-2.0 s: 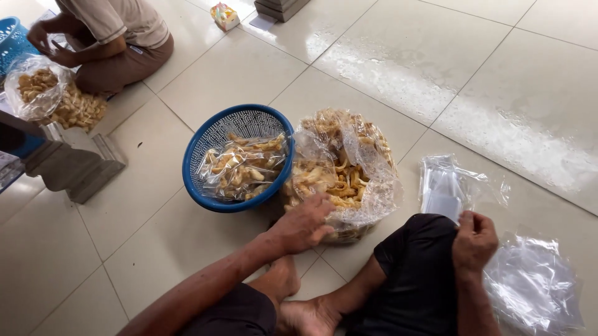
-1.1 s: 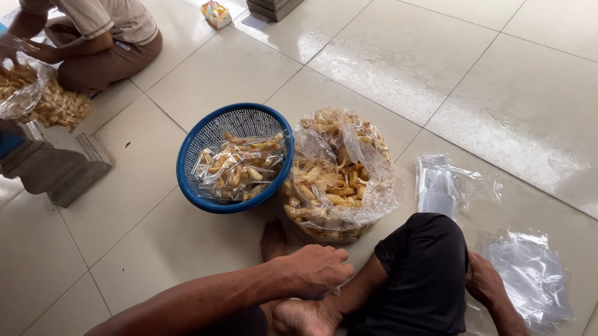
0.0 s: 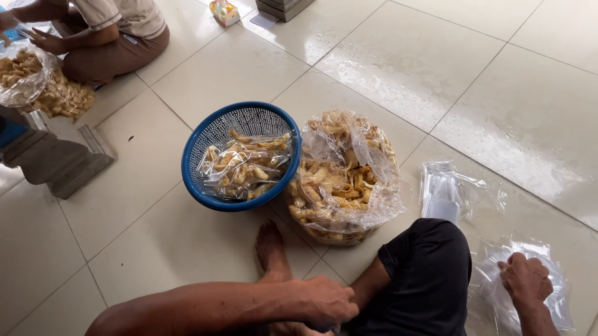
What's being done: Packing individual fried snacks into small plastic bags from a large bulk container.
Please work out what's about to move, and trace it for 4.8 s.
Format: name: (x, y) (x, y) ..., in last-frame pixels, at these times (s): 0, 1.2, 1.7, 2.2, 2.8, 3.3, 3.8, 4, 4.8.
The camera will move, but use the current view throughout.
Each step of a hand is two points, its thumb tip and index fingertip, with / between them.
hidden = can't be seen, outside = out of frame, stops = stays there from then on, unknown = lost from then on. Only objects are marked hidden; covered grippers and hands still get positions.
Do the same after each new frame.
small clear plastic bag: hidden (481, 256) (380, 284) (370, 263) (353, 258) (359, 229) (360, 229) (359, 231) (355, 232)
left hand: (333, 320)/(334, 316) (366, 302)/(381, 288) (358, 243)/(361, 238) (345, 230)/(350, 239) (350, 248)/(344, 238) (353, 238)/(356, 233) (356, 240)/(356, 238) stops
right hand: (500, 263)/(511, 270) (509, 262)/(498, 247) (384, 258)/(383, 243) (381, 239)/(382, 236) (361, 244)/(356, 238) (357, 249)/(360, 233) stops

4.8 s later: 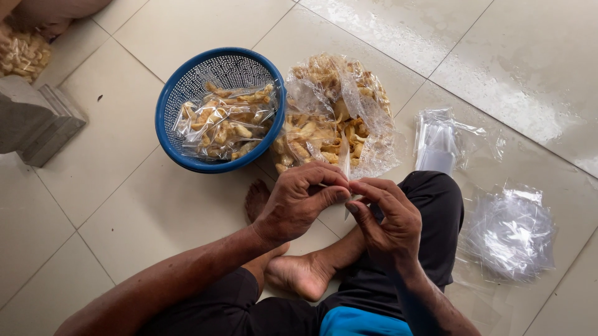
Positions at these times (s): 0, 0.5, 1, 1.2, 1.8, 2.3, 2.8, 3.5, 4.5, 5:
small clear plastic bag: (347, 181) (346, 183) (346, 183) (343, 179) (319, 170) (330, 180) (342, 195) (371, 165) (357, 178) (357, 186)
left hand: (349, 189)/(347, 187) (347, 188)/(347, 187) (347, 186)/(345, 186) (347, 189)/(344, 188) (293, 163)/(295, 165) (311, 172)/(307, 160) (337, 203)/(337, 198) (362, 169)/(387, 161) (351, 174)/(350, 170) (346, 186)/(362, 173)
right hand: (347, 201)/(351, 184) (346, 202)/(351, 184) (344, 204)/(348, 184) (342, 202)/(347, 183) (347, 204)/(347, 193) (347, 195)/(366, 177) (347, 204)/(342, 188) (376, 176)/(380, 170) (359, 184)/(356, 185) (356, 188)/(351, 188)

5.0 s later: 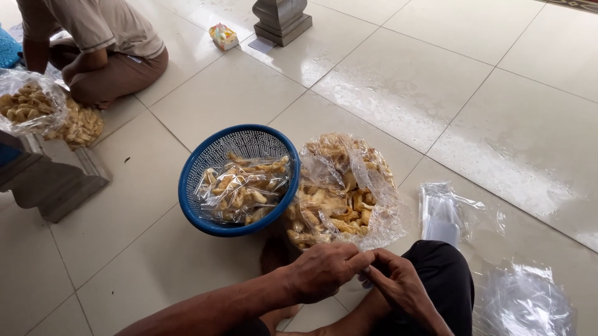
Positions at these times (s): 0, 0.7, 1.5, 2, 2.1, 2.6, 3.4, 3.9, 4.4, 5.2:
small clear plastic bag: (364, 269) (355, 281) (355, 270) (350, 278) (350, 280) (340, 274) (336, 252) (331, 250) (332, 247) (335, 253)
short golden fried snack: hidden hidden hidden hidden hidden hidden hidden hidden (361, 205) (351, 255)
left hand: (354, 270)/(369, 259) (345, 280)/(351, 282) (347, 280)/(338, 279) (335, 281)/(334, 283) (338, 283)/(336, 286) (326, 277)/(322, 283) (317, 256)/(321, 262) (310, 255)/(317, 259) (311, 254)/(316, 257) (316, 254)/(331, 255)
right hand: (362, 270)/(358, 268) (356, 274)/(356, 280) (358, 284)/(353, 268) (360, 275)/(362, 270) (347, 283)/(352, 267) (356, 232)/(353, 225) (353, 207)/(344, 196) (334, 211)/(338, 199) (365, 208)/(373, 194) (360, 270)/(361, 253)

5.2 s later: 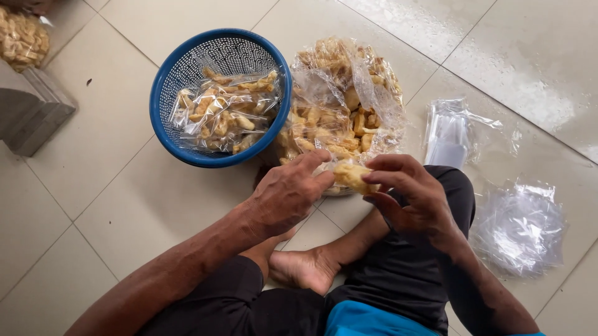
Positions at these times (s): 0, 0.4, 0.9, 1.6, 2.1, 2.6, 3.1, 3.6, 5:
small clear plastic bag: (335, 175) (341, 180) (336, 177) (334, 172) (338, 171) (331, 170) (327, 171) (333, 172) (318, 203)
short golden fried snack: (353, 177) (344, 180) (326, 184) (325, 174) (330, 173) (321, 173) (319, 173) (325, 174) (309, 220)
pale fried snack stick: hidden hidden hidden (364, 127) (385, 166) (354, 99) (321, 119) stops
long curved fried snack: hidden hidden hidden hidden hidden hidden hidden (377, 137) (341, 179)
left hand: (313, 177)/(330, 178) (328, 182)/(342, 183) (316, 188)/(316, 192) (317, 183)/(317, 185) (322, 183)/(321, 186) (314, 183)/(314, 184) (311, 182)/(312, 186) (316, 183)/(320, 187) (325, 193)/(327, 193)
right hand: (362, 193)/(365, 175) (346, 194)/(348, 177) (364, 128)/(367, 122) (389, 127)/(388, 116) (402, 160)/(395, 146) (355, 122)/(356, 113) (354, 145)/(361, 144) (386, 143)/(392, 124) (347, 184)/(351, 176)

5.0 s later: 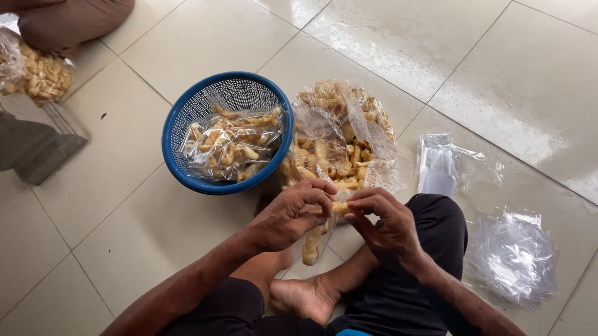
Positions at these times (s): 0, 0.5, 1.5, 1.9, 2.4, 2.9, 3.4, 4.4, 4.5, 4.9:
small clear plastic bag: (320, 229) (321, 233) (330, 223) (328, 228) (328, 229) (328, 229) (304, 201) (205, 127) (214, 123) (214, 123)
short golden fried snack: (311, 245) (316, 245) (325, 233) (324, 235) (320, 243) (321, 248) (303, 211) (216, 132) (209, 126) (209, 126)
long curved fried snack: (340, 207) (346, 206) (353, 197) (350, 206) (341, 211) (331, 220) (300, 189) (220, 127) (213, 122) (213, 122)
left hand: (326, 219)/(328, 219) (332, 217)/(333, 213) (331, 242)/(338, 210) (327, 248)/(336, 217) (330, 239)/(337, 216) (335, 240)/(342, 218) (303, 190)/(309, 180) (244, 131)/(224, 110) (275, 139)/(257, 116) (357, 238)/(364, 221)
right hand: (345, 212)/(349, 205) (333, 229)/(345, 199) (367, 207)/(364, 189) (360, 212)/(364, 197) (364, 212)/(357, 202) (348, 227)/(345, 216) (365, 190)/(365, 188) (403, 202)/(400, 199) (413, 198)/(411, 197) (484, 229)/(501, 219)

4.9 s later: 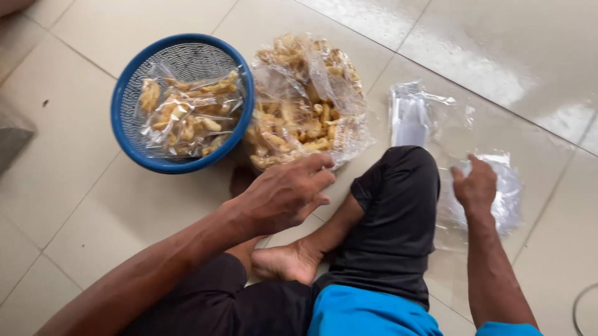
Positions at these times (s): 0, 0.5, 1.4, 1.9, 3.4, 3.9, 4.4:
small clear plastic bag: hidden hidden (480, 179) (423, 174) (358, 186) (331, 189) (326, 192)
left hand: (322, 199)/(327, 181) (335, 231)/(333, 218) (333, 233)/(335, 221) (347, 202)/(349, 195) (323, 179)/(322, 181) (328, 180)/(315, 188) (323, 189)/(328, 200)
right hand: (454, 170)/(471, 158) (454, 186)/(476, 187) (495, 179)/(500, 184) (452, 162)/(452, 159) (389, 147)/(412, 129) (329, 188)/(332, 169) (319, 208)/(320, 187)

